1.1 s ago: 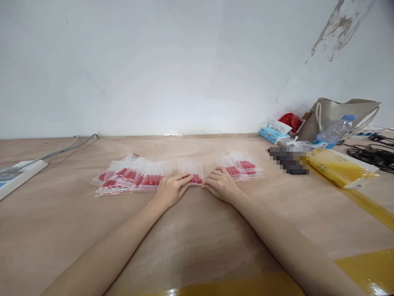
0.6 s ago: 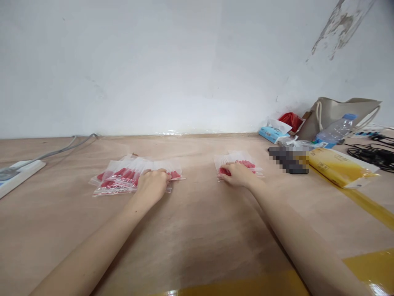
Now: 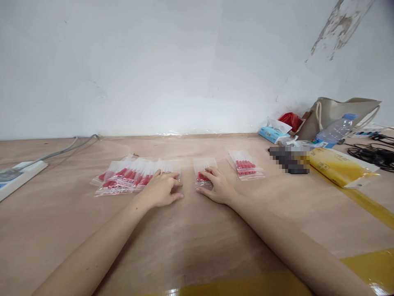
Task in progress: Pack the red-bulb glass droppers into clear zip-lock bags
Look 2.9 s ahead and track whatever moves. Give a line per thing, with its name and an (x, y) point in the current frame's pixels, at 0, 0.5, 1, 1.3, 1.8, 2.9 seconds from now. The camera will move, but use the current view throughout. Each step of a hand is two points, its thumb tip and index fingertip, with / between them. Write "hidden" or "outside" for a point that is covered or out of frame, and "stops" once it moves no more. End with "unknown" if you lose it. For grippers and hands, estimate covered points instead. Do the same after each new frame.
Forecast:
left hand: (182, 192)/(185, 185) (198, 187)/(202, 179) (198, 184)/(202, 182) (196, 184)/(200, 183) (194, 184)/(198, 183) (191, 182)/(193, 183)
right hand: (200, 188)/(200, 173) (214, 179)/(207, 177) (212, 180)/(206, 176) (207, 189)/(204, 178) (203, 183)/(201, 185) (211, 179)/(210, 182)

